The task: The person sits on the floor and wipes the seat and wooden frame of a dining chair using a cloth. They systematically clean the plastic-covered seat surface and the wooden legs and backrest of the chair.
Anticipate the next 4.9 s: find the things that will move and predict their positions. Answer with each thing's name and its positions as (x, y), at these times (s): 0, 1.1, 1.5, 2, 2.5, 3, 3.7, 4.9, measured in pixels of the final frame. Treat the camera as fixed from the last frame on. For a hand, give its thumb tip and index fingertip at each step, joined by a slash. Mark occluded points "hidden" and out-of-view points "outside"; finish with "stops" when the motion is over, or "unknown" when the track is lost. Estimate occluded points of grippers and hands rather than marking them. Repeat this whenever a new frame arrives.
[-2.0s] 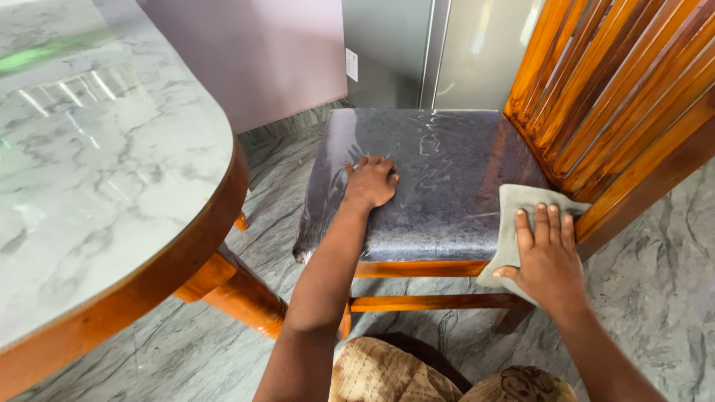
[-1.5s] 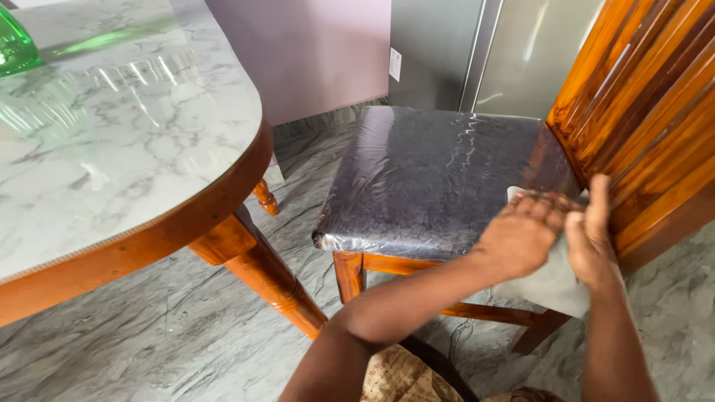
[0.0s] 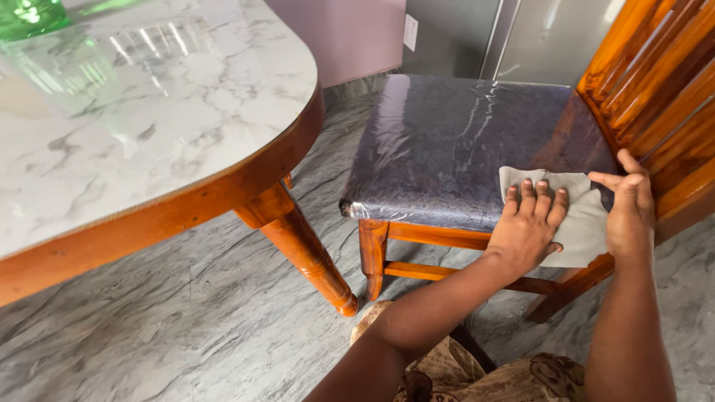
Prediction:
grey cleaning cloth: (555, 217) (399, 208) (401, 207) (431, 210) (527, 225) (492, 216) (377, 204) (431, 216)
left hand: (558, 251)/(561, 189) (392, 234)/(394, 183) (415, 244)/(401, 179) (452, 248)/(441, 182) (533, 256)/(552, 189) (500, 254)/(518, 191) (393, 235)/(391, 176) (448, 230)/(448, 185)
right hand: (637, 174)/(623, 153) (580, 194)/(587, 185) (566, 192)/(576, 185) (565, 191)/(575, 186) (590, 186)/(580, 171) (581, 186)/(569, 178) (566, 194)/(565, 181) (564, 198)/(568, 191)

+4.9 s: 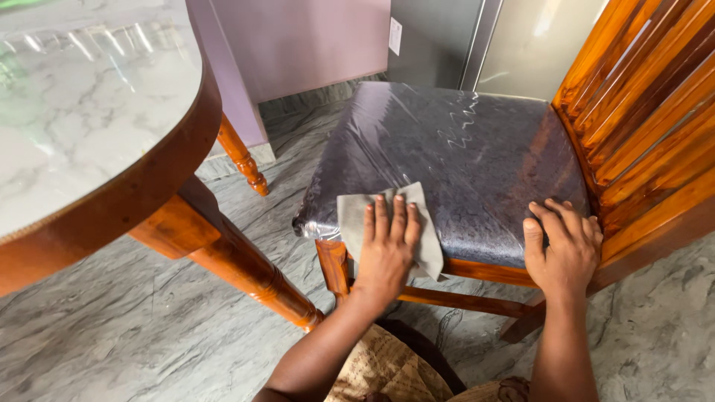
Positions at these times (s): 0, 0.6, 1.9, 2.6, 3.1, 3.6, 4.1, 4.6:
grey cleaning cloth: (391, 232) (469, 235) (399, 248) (479, 254) (542, 306) (655, 214) (713, 172) outside
left hand: (410, 248)/(408, 201) (495, 241)/(495, 208) (427, 225)/(434, 185) (499, 189)/(477, 184) (495, 202)/(481, 183) (494, 205)/(478, 188) (491, 203)/(486, 185) (490, 204)/(488, 186)
right hand: (526, 219)/(533, 210) (530, 216)/(533, 209) (477, 225)/(481, 211) (474, 251)/(485, 232) (536, 286)/(569, 285) (658, 193)/outside unknown

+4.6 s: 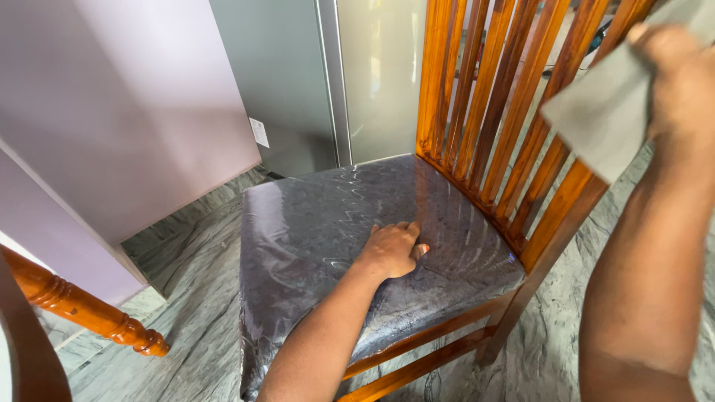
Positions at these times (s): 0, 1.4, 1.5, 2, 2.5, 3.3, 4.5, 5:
grey cleaning cloth: (612, 106) (523, 49) (514, 56) (466, 105) (464, 114) hidden (417, 196) (418, 203)
left hand: (424, 249)/(413, 229) (424, 244)/(412, 230) (424, 244)/(411, 231) (422, 247)/(411, 228) (422, 249)/(411, 228) (428, 251)/(416, 229) (394, 232)/(403, 192) (410, 214)/(408, 206)
right hand: (644, 48)/outside (476, 55)/outside (471, 73)/(462, 17) (433, 128)/(427, 111) (438, 130)/(431, 96) unknown

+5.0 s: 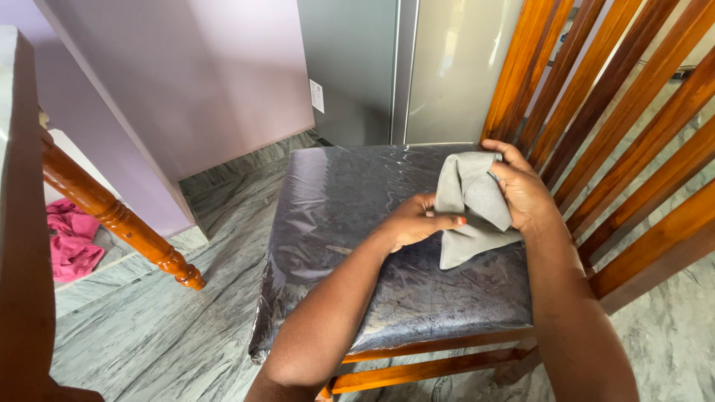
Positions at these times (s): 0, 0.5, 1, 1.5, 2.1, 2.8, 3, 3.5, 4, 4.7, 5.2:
grey cleaning cloth: (471, 207) (448, 215) (460, 190) (466, 204) (460, 210) (670, 223) outside (527, 268) (500, 276) (560, 283) outside
left hand: (459, 218)/(459, 208) (439, 195)/(451, 187) (418, 175)/(413, 151) (405, 186)/(400, 163) (412, 204)/(402, 183) (431, 214)/(417, 190) (432, 218)/(419, 196) (485, 259)/(496, 227) (487, 268)/(502, 225) (478, 245)/(479, 238) (478, 265)/(485, 252)
right hand: (490, 161)/(483, 143) (464, 186)/(464, 157) (509, 155)/(517, 141) (514, 172)/(528, 148) (447, 183)/(466, 156) (637, 212)/(650, 204) outside (571, 223)/(578, 217) (513, 245)/(512, 232) (618, 266)/(650, 277) outside

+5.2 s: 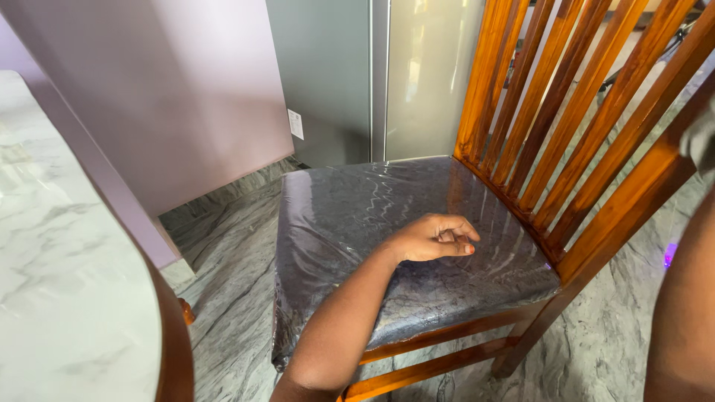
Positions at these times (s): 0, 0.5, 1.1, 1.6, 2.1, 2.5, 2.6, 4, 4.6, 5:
grey cleaning cloth: (702, 140) (637, 167) (573, 253) (559, 302) (503, 348) (503, 360) (506, 347) (603, 262) (467, 248) (432, 229)
left hand: (471, 251)/(475, 240) (463, 255)/(467, 242) (461, 254)/(464, 239) (458, 255)/(463, 241) (450, 256)/(454, 241) (454, 258)/(458, 242) (455, 259)/(459, 243) (475, 263)/(457, 232) (422, 233)/(415, 219) (403, 214)/(382, 202)
right hand: (651, 138)/(650, 152) (650, 128)/(638, 138) (565, 239)/(628, 235) (545, 293)/(563, 287) (511, 336)/(512, 327) (518, 345)/(520, 340) (526, 334)/(534, 328) (589, 242)/(656, 234) (444, 313)/(442, 279) (426, 246)/(415, 229)

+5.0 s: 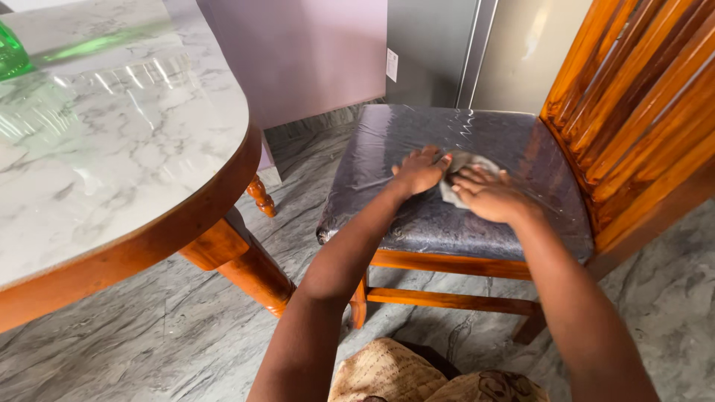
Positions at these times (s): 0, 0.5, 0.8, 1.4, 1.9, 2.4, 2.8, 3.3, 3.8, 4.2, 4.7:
grey cleaning cloth: (469, 179) (515, 135) (420, 153) (512, 123) (430, 158) (426, 147) (447, 147) (433, 163) (430, 140) (456, 131) (457, 154)
left hand: (446, 158)/(432, 148) (425, 156)/(411, 149) (412, 128)/(401, 129) (409, 129)/(402, 134) (406, 150)/(402, 125) (410, 136)/(415, 109) (433, 155)/(435, 131) (428, 134)/(429, 120) (412, 117)/(408, 104) (403, 112)/(393, 96) (418, 142)/(416, 127)
right hand: (458, 190)/(455, 177) (490, 150)/(501, 144) (404, 167)/(401, 165) (477, 136)/(494, 125) (435, 149)/(447, 133) (427, 153)/(434, 111) (451, 119)/(463, 119) (450, 158)/(441, 154) (461, 137)/(460, 140) (496, 99)/(497, 100) (469, 146)/(470, 133)

